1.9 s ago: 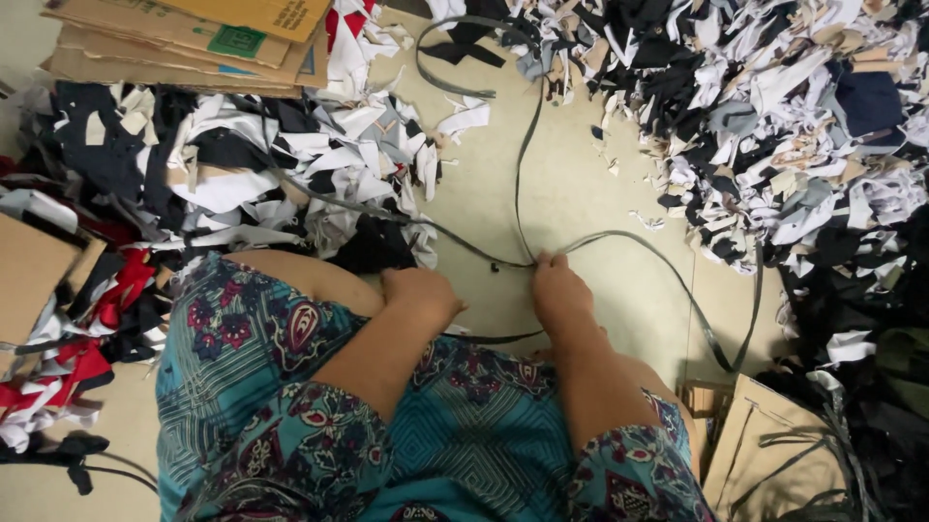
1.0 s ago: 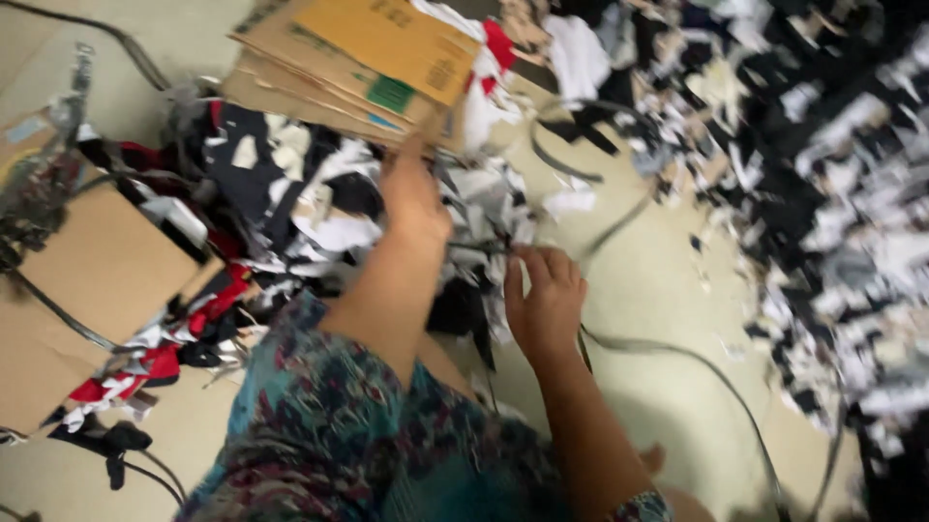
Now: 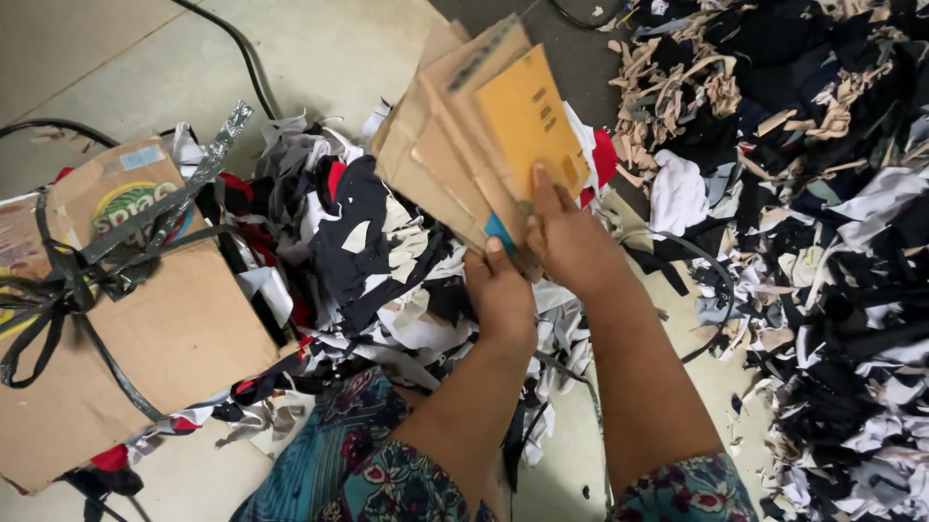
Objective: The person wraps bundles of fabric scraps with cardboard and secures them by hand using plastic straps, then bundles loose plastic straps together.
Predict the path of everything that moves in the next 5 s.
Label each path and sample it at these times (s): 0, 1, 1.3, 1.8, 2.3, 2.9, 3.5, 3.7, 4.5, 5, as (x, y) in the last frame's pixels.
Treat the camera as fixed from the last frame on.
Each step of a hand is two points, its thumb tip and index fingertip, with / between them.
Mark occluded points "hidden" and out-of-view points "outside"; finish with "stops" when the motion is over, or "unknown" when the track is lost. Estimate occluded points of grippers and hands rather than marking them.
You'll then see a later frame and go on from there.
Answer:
larger brown cardboard square: (476, 109) (731, 373) (657, 317) (600, 338) (681, 493) (640, 480) (622, 464) (633, 458) (646, 458) (646, 458)
smaller cardboard square with one yellow side: (533, 128) (786, 483) (762, 509) (796, 467) (779, 470) stops
stack of cardboard sheets: (436, 157) (492, 161) stops
long dark plastic strap: (566, 371) (566, 371) (566, 371) (566, 371) (629, 471) outside outside outside outside outside
left hand: (498, 228)/(495, 227) (638, 357)/(627, 320) (597, 364)/(575, 329) (559, 403)/(540, 382) (632, 444)/(600, 458) (750, 436)/(671, 414) (641, 438)/(644, 423) (613, 503)/(638, 469) (542, 348)/(525, 319) (617, 435)/(606, 425)
right hand: (532, 227)/(540, 168) (734, 507)/(751, 488) outside outside outside outside/(684, 503) (664, 507)/(680, 512) (653, 511)/(681, 502) (633, 513)/(649, 475) (622, 501)/(639, 471)

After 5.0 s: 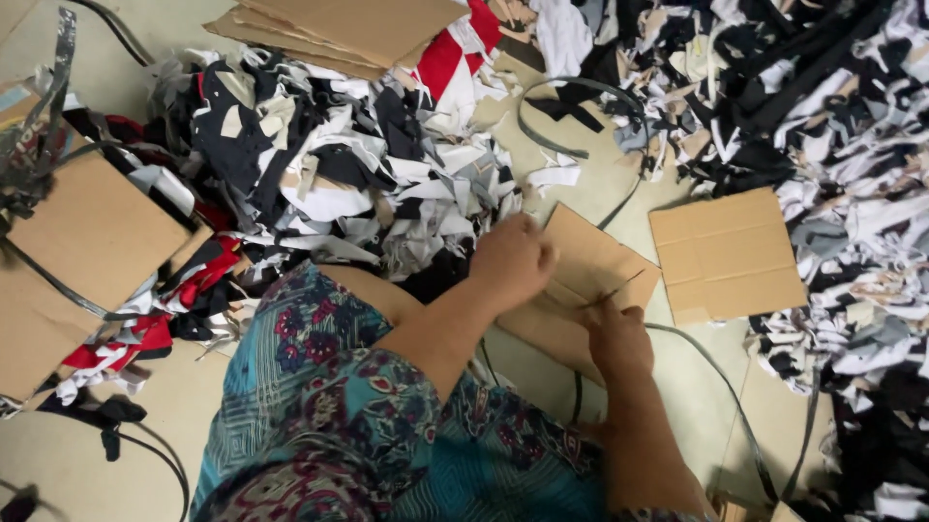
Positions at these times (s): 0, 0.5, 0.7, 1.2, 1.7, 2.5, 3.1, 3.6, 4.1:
stack of cardboard sheets: (341, 26) (338, 13) (333, 7) (264, 32) stops
long dark plastic strap: (660, 328) (655, 321) (655, 321) (655, 321) (655, 321) (655, 321) (512, 315) (523, 345) (611, 287)
red fabric scrap: hidden hidden hidden outside outside (418, 165) stops
grey fabric scrap: hidden hidden hidden (397, 29) (480, 20) (398, 205) stops
left hand: (549, 252)/(542, 251) (373, 37)/(395, 61) (373, 27)/(386, 42) (381, 17)/(384, 54) outside (514, 230)/(515, 217) (510, 288)/(523, 287) (475, 285)/(483, 265) (512, 339)/(493, 322)
right hand: (588, 325)/(599, 298) (508, 190)/(510, 200) (467, 104)/(465, 98) (398, 72)/(440, 28) (504, 36)/outside (539, 302)/(541, 292) (506, 339)/(512, 337) (531, 325)/(536, 314) (612, 297)/(629, 270)

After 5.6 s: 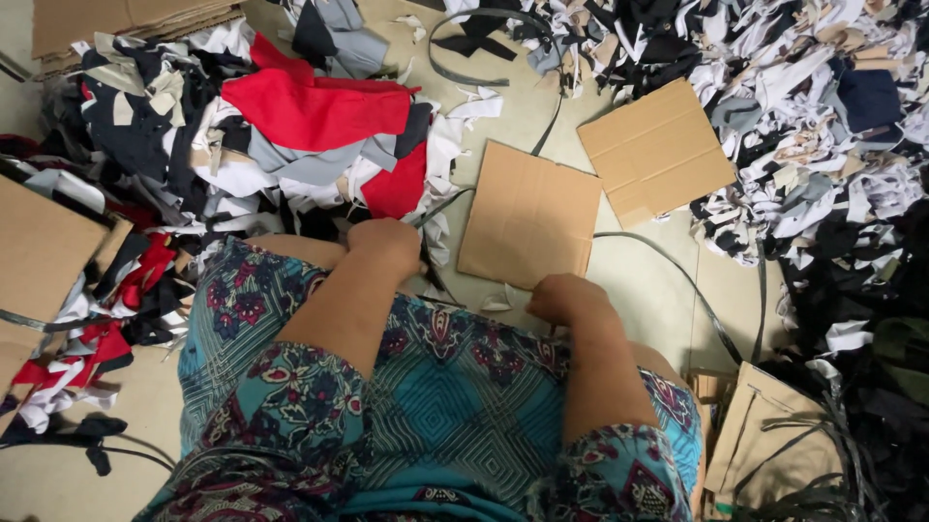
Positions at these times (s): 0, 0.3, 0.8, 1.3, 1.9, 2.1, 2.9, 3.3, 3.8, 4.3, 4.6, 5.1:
long dark plastic strap: (450, 199) (453, 192) (459, 168) (448, 176) (442, 195) (440, 200) (418, 213) stops
red fabric scrap: (312, 115) (312, 115) (312, 115) (312, 115) (312, 115) (312, 115) (312, 115) (362, 84) outside (590, 214) (617, 209) (573, 213)
small red fabric scrap: hidden hidden hidden hidden hidden hidden hidden hidden (450, 80) (510, 178) (533, 216) (533, 216)
grey fabric scrap: (312, 158) (312, 158) (312, 158) (312, 158) (312, 158) (312, 158) (312, 158) (366, 119) (480, 38) (521, 217) (506, 211) (520, 201)
left hand: (405, 263)/(399, 257) (399, 250)/(390, 250) (433, 174)/(428, 196) (392, 162)/(393, 152) (318, 152)/(321, 145) (289, 163)/(288, 162) (217, 240)/(210, 252) (278, 78)/(288, 46) (357, 99)/(430, 115) (509, 171)/(498, 187) (519, 180)/(487, 179) (526, 180)/(516, 169)
right hand: (525, 305)/(536, 301) (512, 281)/(515, 278) (517, 254)/(520, 250) (473, 262)/(475, 221) (470, 262)/(475, 221) (470, 263)/(474, 222) (464, 238)/(469, 207) (342, 138)/(326, 100) (541, 41)/(541, 5) (610, 199)/(598, 195) (643, 189)/(626, 195) (582, 178)/(587, 173)

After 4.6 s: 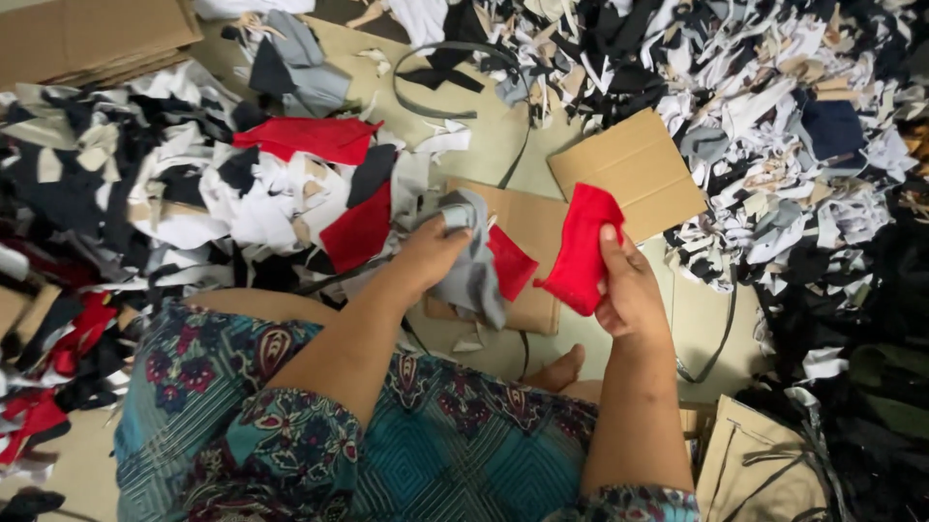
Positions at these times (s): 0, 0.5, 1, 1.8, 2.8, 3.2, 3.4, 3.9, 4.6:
red fabric scrap: (584, 249) (538, 258) (516, 299) stops
long red fabric scrap: (308, 139) (308, 139) (308, 139) (308, 139) (308, 139) (308, 139) (308, 139) (308, 139) (373, 155)
grey fabric scrap: (469, 258) (481, 253) (514, 221) (542, 208) (511, 226) (500, 211) (504, 209) (509, 220) (509, 220)
left hand: (481, 227)/(451, 221) (489, 226)/(480, 212) (491, 197)/(492, 206) (490, 225)/(473, 191) (470, 197)/(460, 190) (477, 223)/(472, 190) (496, 256)/(489, 222) (401, 162)/(405, 142) (324, 131)/(364, 131)
right hand: (609, 228)/(595, 232) (547, 219)/(554, 211) (560, 209)/(572, 201) (580, 185)/(567, 184) (559, 230)/(561, 241) (534, 227)/(545, 201) (500, 238)/(519, 209) (443, 216)/(451, 175) (418, 169)/(412, 156)

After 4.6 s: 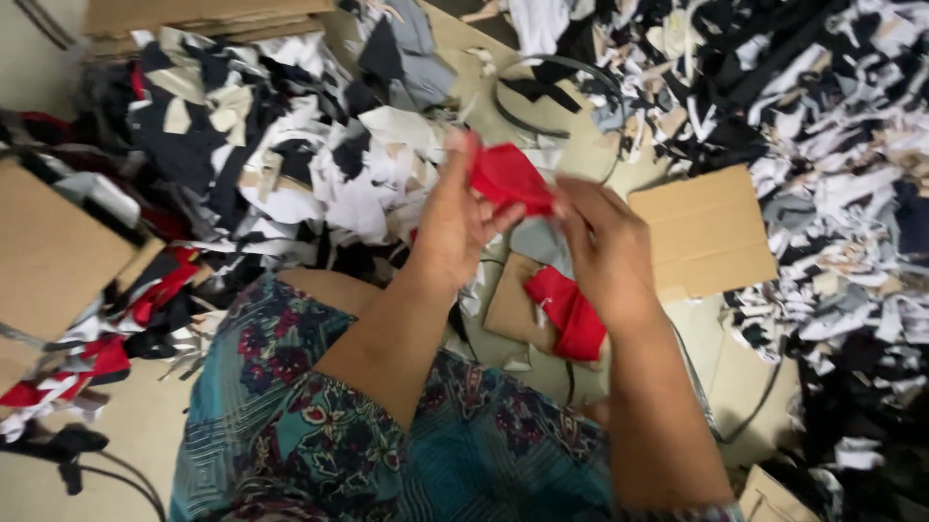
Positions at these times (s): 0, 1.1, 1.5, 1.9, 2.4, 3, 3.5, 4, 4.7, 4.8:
long red fabric scrap: (508, 177) (558, 288) (546, 287) (541, 266) stops
angular red fabric scrap: (447, 240) (447, 240) (447, 240) (447, 240) (447, 240) (462, 212) (448, 244) stops
white fabric scrap: (399, 142) (399, 142) (399, 142) (399, 142) (399, 142) (558, 140) (638, 292) (591, 295) (602, 292) (602, 292)
small black fabric scrap: (474, 185) (474, 185) (474, 185) (474, 185) (472, 171) (614, 191) (668, 329) (619, 340) (581, 332) (569, 337)
left hand: (469, 144)/(489, 144) (534, 316)/(520, 300) (510, 308)/(495, 295) (525, 294)/(512, 277) (411, 186)/(416, 163) (426, 188)/(465, 186) (579, 264)/(592, 278) (554, 289)/(557, 269) (568, 252)/(565, 294) (577, 288)/(562, 304)
right hand: (550, 201)/(546, 186) (593, 301)/(595, 290) (584, 292)/(587, 278) (551, 293)/(550, 278) (454, 173)/(468, 173) (622, 148)/(608, 138) (670, 303)/(664, 292) (626, 326)/(627, 323) (603, 326)/(603, 318) (573, 330)/(575, 325)

